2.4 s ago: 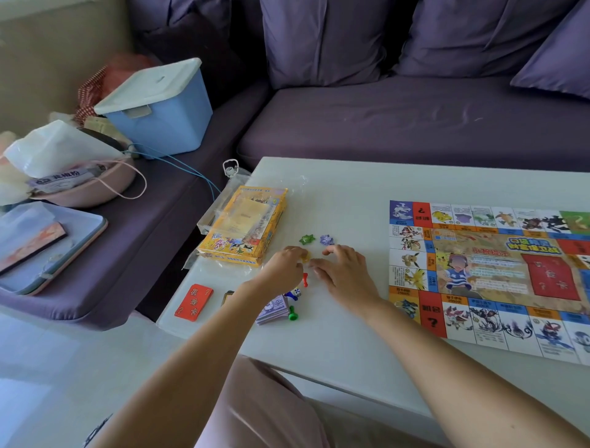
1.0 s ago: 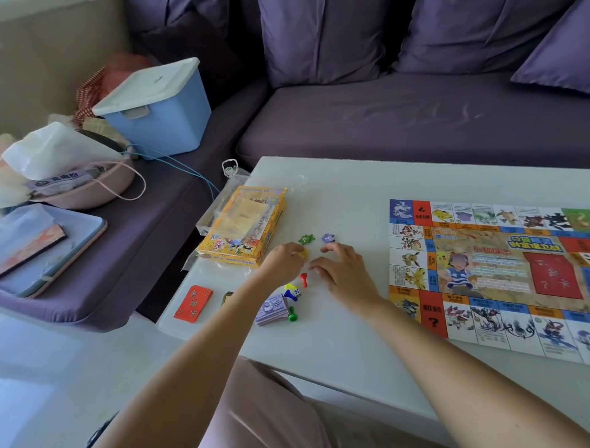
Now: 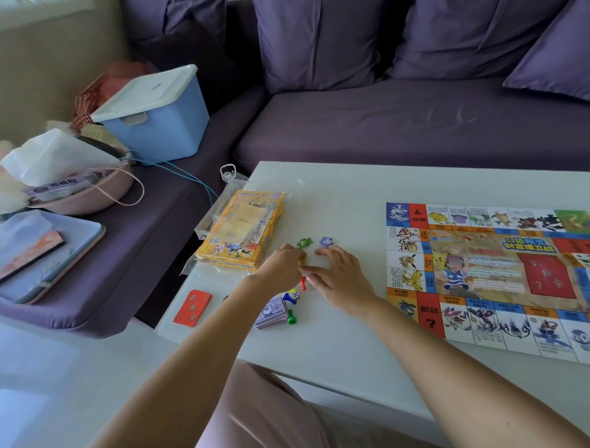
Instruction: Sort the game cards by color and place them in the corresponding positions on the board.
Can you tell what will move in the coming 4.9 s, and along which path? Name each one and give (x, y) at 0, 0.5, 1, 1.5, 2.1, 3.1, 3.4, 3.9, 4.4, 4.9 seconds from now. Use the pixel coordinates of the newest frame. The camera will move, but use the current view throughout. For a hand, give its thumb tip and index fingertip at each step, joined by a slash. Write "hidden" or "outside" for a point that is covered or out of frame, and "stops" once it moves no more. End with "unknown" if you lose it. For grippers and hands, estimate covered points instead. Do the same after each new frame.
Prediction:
yellow star token: hidden hidden hidden hidden hidden (335, 290) (335, 289) (335, 294) (334, 292) (322, 279)
left hand: (288, 269)/(304, 256) (317, 299)/(325, 279) (331, 295)/(335, 292) (328, 291)/(332, 280) (318, 300)/(337, 295) (313, 292)/(323, 287) (312, 294)/(324, 289) (325, 278)/(326, 281) (315, 279)/(316, 284) (314, 278)/(315, 283)
right hand: (309, 275)/(301, 272) (339, 309)/(329, 275) (341, 307)/(333, 284) (345, 292)/(339, 284) (351, 297)/(354, 279) (334, 294)/(338, 284) (333, 297)/(336, 292) (324, 290)/(327, 283) (337, 302)/(339, 291) (324, 289)/(326, 281)

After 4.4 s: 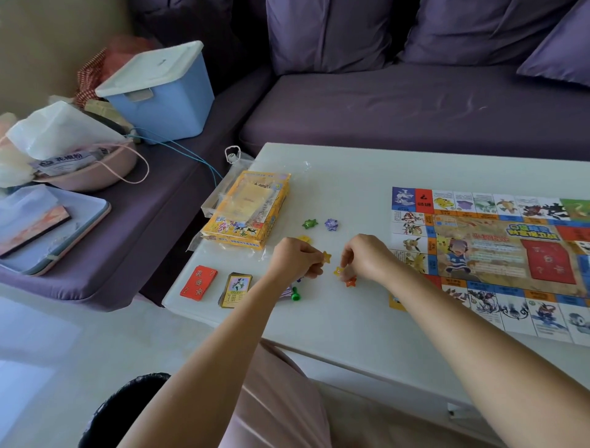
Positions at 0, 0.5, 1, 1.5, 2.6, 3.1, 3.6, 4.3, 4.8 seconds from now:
stack of play money: (286, 294) (286, 294) (286, 294) (286, 294) (286, 294) (286, 294) (260, 305) (251, 330) (266, 352)
orange star tokens: (350, 281) (350, 281) (348, 276) (338, 259) (326, 241) stops
yellow star token: (338, 272) (327, 258) (301, 237) (301, 236) hidden hidden hidden hidden hidden
left hand: (320, 258)/(321, 263) (319, 257)/(320, 262) (296, 239)/(297, 242) (294, 236)/(296, 236) (285, 264)/(281, 250) (231, 268)/(222, 252) (232, 284)/(224, 271) (230, 300)/(236, 299) (244, 324)/(252, 322)
right hand: (340, 282)/(343, 271) (328, 268)/(331, 260) (348, 289)/(344, 265) (339, 272)/(337, 256) (329, 253)/(346, 249) (322, 280)/(331, 258) (275, 300)/(270, 273) (274, 320)/(269, 326) (296, 376)/(274, 329)

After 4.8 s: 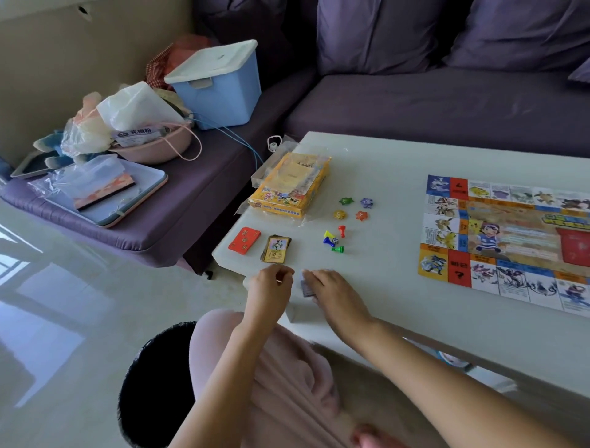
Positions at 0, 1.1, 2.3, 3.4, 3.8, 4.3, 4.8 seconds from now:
stack of play money: (307, 288) (383, 255) (359, 245) (353, 231) (350, 235) (352, 235) (345, 243)
purple play banknotes: hidden hidden hidden hidden (369, 232) (374, 229) (373, 245)
green pawn: (338, 248) (349, 251) hidden (312, 237) hidden hidden hidden
left hand: (285, 273)/(292, 273) (360, 249)/(359, 224) (350, 244)/(358, 242) (362, 234)/(364, 229) (356, 236)/(358, 226) (357, 238)/(356, 229) (356, 247)/(354, 241)
right hand: (326, 326)/(309, 284) (380, 253)/(379, 247) (353, 250)/(361, 219) (373, 237)/(375, 238) (376, 235)/(369, 242) (378, 233)/(374, 234) (376, 234)/(373, 229)

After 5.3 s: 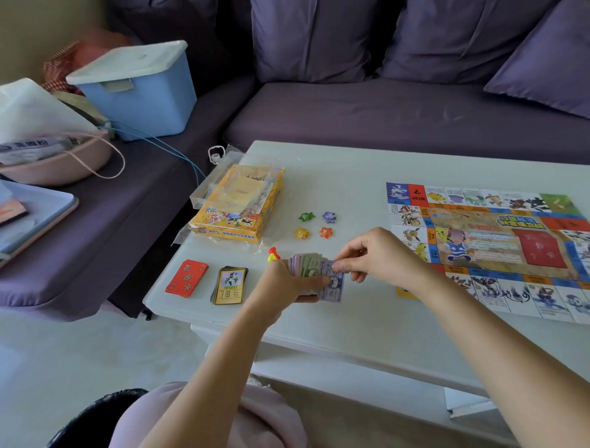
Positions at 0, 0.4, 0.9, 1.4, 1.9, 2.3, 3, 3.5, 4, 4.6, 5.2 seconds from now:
stack of play money: (308, 270) (307, 265) (306, 264) (301, 261) (266, 246) (268, 247) (276, 253) (294, 255) (302, 262) (296, 255) (293, 249)
purple play banknotes: (333, 281) (335, 265) (334, 270) (331, 272) (318, 261) (316, 261) (318, 249) (318, 244) stops
green play banknotes: hidden hidden hidden hidden hidden hidden hidden hidden (325, 267) (342, 235) (314, 242)
left hand: (329, 282)/(327, 268) (331, 278)/(327, 270) (327, 273)/(323, 269) (322, 270)/(315, 266) (275, 233)/(284, 236) (269, 239)/(284, 236) (278, 249)/(289, 242) (301, 254)/(307, 248) (308, 259)/(317, 255) (302, 250)/(308, 242) (308, 247)/(309, 234)
right hand: (332, 268)/(335, 267) (336, 248)/(341, 257) (335, 263)/(331, 255) (335, 263)/(332, 260) (329, 264)/(332, 261) (328, 262)/(330, 262) (327, 253)/(329, 252) (316, 227)/(324, 235) (327, 253)/(329, 249) (355, 242)/(351, 224) (326, 250)/(328, 257)

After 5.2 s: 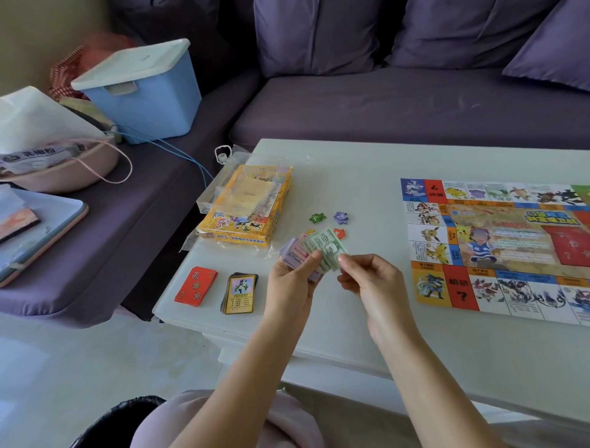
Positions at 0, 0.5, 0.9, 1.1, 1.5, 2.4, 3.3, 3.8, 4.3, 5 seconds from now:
stack of play money: (304, 256) (306, 258) (311, 262) (309, 261) (308, 264) (277, 249) (276, 252) (285, 256) (290, 260) (278, 257)
green play banknotes: (327, 248) (326, 252) (336, 254) (341, 249) (342, 263) (334, 271) (326, 276) stops
pink play banknotes: hidden hidden hidden hidden hidden hidden hidden (297, 247) (332, 255) (322, 298)
left hand: (321, 253)/(321, 239) (325, 255)/(327, 240) (330, 258)/(332, 245) (327, 259)/(328, 246) (329, 263)/(328, 250) (293, 244)/(292, 235) (289, 244)/(287, 238) (301, 248)/(301, 241) (294, 252)/(307, 247) (281, 249)/(289, 242)
right hand: (340, 256)/(342, 263) (343, 257)/(341, 254) (342, 257)/(346, 252) (352, 251)/(351, 253) (349, 251)/(344, 240) (331, 266)/(331, 263) (326, 274)/(321, 266) (317, 240)/(319, 248) (341, 261)/(338, 261) (327, 306)/(338, 287)

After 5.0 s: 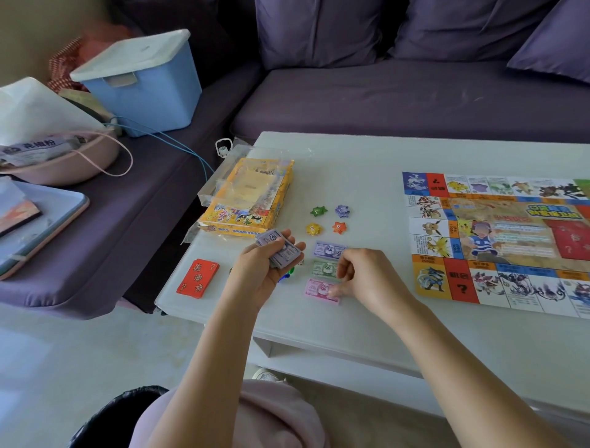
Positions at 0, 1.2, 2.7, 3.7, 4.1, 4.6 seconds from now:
stack of play money: (279, 249) (322, 259) (346, 273) (364, 263) (350, 268) (359, 271)
pink play banknotes: (323, 290) (333, 296) (333, 296) (333, 296) hidden hidden
purple play banknotes: hidden (341, 253) (381, 288) (398, 281) (403, 264) (403, 284)
left hand: (282, 241)/(290, 235) (325, 260)/(335, 251) (373, 281)/(364, 275) (395, 273)/(381, 270) (378, 269)/(373, 270) (388, 281)/(381, 283)
right hand: (328, 298)/(339, 279) (347, 260)/(354, 246) (378, 271)/(376, 252) (401, 275)/(406, 273) (412, 269)/(418, 271) (414, 271)/(413, 271)

